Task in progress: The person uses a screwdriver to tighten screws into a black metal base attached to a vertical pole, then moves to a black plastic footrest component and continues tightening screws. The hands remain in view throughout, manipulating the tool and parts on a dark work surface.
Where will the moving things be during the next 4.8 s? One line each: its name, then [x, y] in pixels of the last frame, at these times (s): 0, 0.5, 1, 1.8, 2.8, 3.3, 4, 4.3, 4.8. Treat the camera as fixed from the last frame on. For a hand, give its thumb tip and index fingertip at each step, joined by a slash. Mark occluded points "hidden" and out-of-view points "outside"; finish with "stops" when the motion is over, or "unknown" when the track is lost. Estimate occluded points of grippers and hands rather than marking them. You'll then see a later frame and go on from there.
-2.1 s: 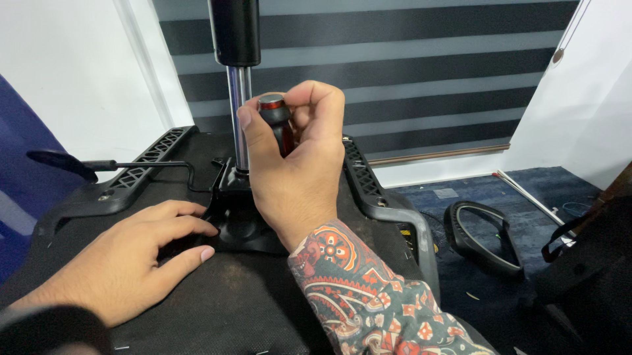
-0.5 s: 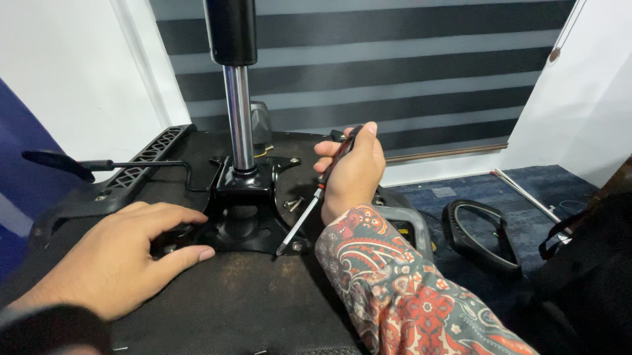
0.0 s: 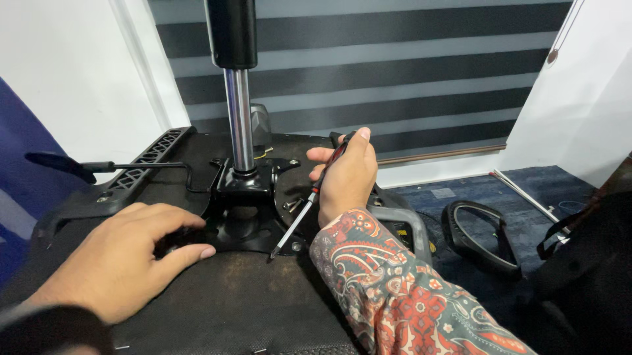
red and black screwdriver: [320, 183] [310, 223] [306, 236] [311, 231] [325, 228] [321, 231] [322, 231] [324, 224] [325, 209]
left hand: [207, 250]/[196, 230] [198, 238]/[166, 247] [208, 220]/[192, 232] [214, 218]/[204, 217] [193, 204]/[192, 217] [185, 204]/[190, 210] [205, 216]/[201, 210] [214, 224]/[209, 216] [213, 221]/[207, 213]
right hand: [369, 128]/[339, 137] [294, 157]/[300, 166] [277, 173]/[286, 184] [286, 177]/[287, 185] [293, 178]/[292, 184] [286, 176]/[289, 181] [279, 193]/[291, 186] [300, 161]/[301, 169] [317, 143]/[316, 153]

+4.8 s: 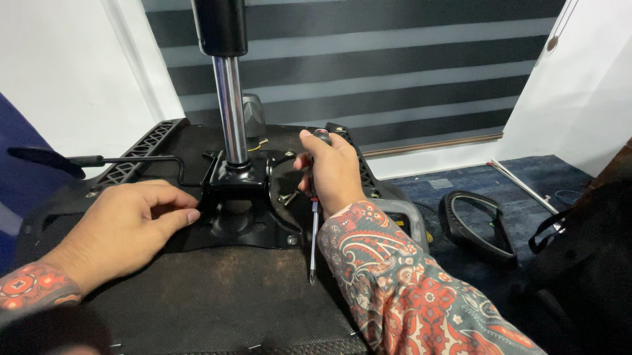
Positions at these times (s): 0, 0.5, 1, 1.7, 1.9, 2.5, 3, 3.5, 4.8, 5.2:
red and black screwdriver: [315, 200] [320, 171] [308, 156] [298, 144] [301, 142] [309, 126] [340, 119] [323, 114] [386, 189] [396, 187]
left hand: [199, 215]/[194, 207] [189, 216]/[186, 211] [200, 219]/[192, 213] [206, 233]/[225, 218] [213, 232]/[231, 211] [220, 247]/[225, 216] [217, 244]/[216, 226] [219, 237]/[197, 237] [204, 212]/[212, 169] [198, 210]/[201, 168]
right hand: [306, 133]/[305, 143] [357, 97]/[339, 103] [325, 85]/[315, 86] [309, 90]/[292, 110] [327, 78]/[293, 115] [297, 119]/[285, 152] [329, 119]/[314, 120] [320, 121]/[300, 143] [359, 132]/[361, 156] [372, 127]/[367, 148]

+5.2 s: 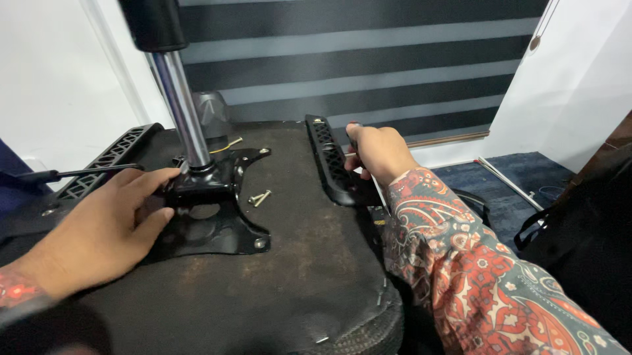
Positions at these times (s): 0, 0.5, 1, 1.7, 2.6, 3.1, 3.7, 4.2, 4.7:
red and black screwdriver: [377, 185] [365, 197] [346, 135] [343, 129] [358, 125] [371, 185] [372, 149] [303, 201] [270, 156]
black office chair seat with metal base and pole: [205, 237] [199, 234] [193, 238] [199, 239] [214, 235] [224, 231] [219, 232] [225, 236] [225, 230]
black plastic lattice armrest: [346, 191] [335, 191] [335, 191] [337, 196] [336, 191] [345, 187] [343, 189] [330, 143] [330, 143]
left hand: [171, 216]/[175, 173] [162, 214]/[165, 178] [147, 223]/[144, 185] [163, 227]/[156, 184] [186, 226]/[164, 181] [232, 250]/[177, 181] [232, 249]/[174, 184] [230, 233]/[225, 191] [246, 244]/[251, 204]
right hand: [351, 125]/[347, 147] [342, 132]/[343, 160] [339, 134]/[346, 166] [337, 131]/[344, 167] [348, 121]/[355, 147] [359, 120]/[352, 147] [365, 120]/[364, 145] [266, 180]/[286, 191] [273, 182]/[288, 196]

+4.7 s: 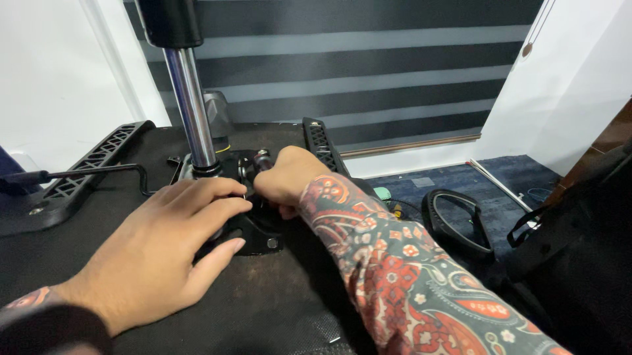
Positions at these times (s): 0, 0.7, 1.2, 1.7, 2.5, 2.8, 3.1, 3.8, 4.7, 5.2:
red and black screwdriver: [263, 160] [339, 132] [336, 156] [352, 151] [356, 156] [359, 152] [359, 148] [359, 143] [359, 147] [363, 154]
black plastic lattice armrest: [322, 148] [322, 148] [322, 148] [338, 196] [339, 195] [339, 191] [339, 187] [337, 182] [337, 185] [339, 191]
long silver screw: hidden [337, 169] [337, 178] [338, 187] [340, 185] [344, 182] [345, 180] [343, 173] [343, 180] [342, 183]
left hand: [236, 249]/[243, 208] [322, 235]/[319, 178] [321, 246]/[318, 195] [315, 243]/[313, 199] [313, 245]/[314, 199] [311, 240]/[306, 200] [290, 217]/[298, 205] [292, 220]/[300, 203] [294, 221]/[301, 202] [290, 222]/[297, 208]
right hand: [265, 186]/[280, 200] [327, 159]/[338, 157] [333, 184]/[348, 174] [333, 186]/[352, 180] [334, 179]/[362, 189] [338, 177]/[362, 186] [338, 175]/[364, 179] [337, 169]/[353, 178] [337, 175]/[355, 182] [339, 176]/[351, 183]

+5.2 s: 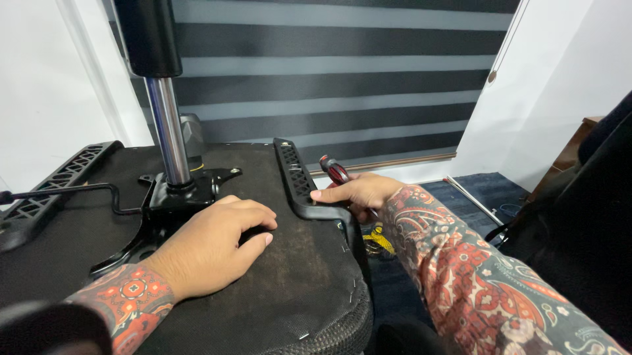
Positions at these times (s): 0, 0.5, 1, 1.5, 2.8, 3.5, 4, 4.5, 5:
red and black screwdriver: [338, 174] [322, 174] [320, 175] [320, 175] [327, 176] [327, 179] [343, 126] [343, 110] [333, 112]
right hand: [315, 194]/[327, 200] [309, 200]/[321, 198] [306, 202]/[319, 201] [304, 204]/[325, 203] [306, 205]/[324, 203] [317, 206]/[321, 202] [320, 130]/[325, 147] [330, 93]/[329, 115] [317, 104]/[318, 121]

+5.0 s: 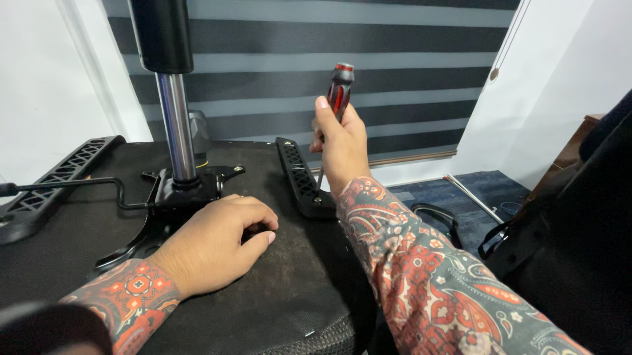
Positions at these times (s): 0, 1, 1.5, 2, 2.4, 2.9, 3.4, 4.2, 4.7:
red and black screwdriver: [337, 108] [341, 109] [335, 110] [329, 109] [323, 113] [318, 117] [322, 114] [323, 120] [329, 118]
right hand: [320, 100]/[321, 118] [327, 99]/[323, 115] [320, 99]/[317, 118] [311, 107]/[314, 121] [304, 108]/[310, 123] [298, 123]/[314, 124] [305, 118]/[316, 122] stops

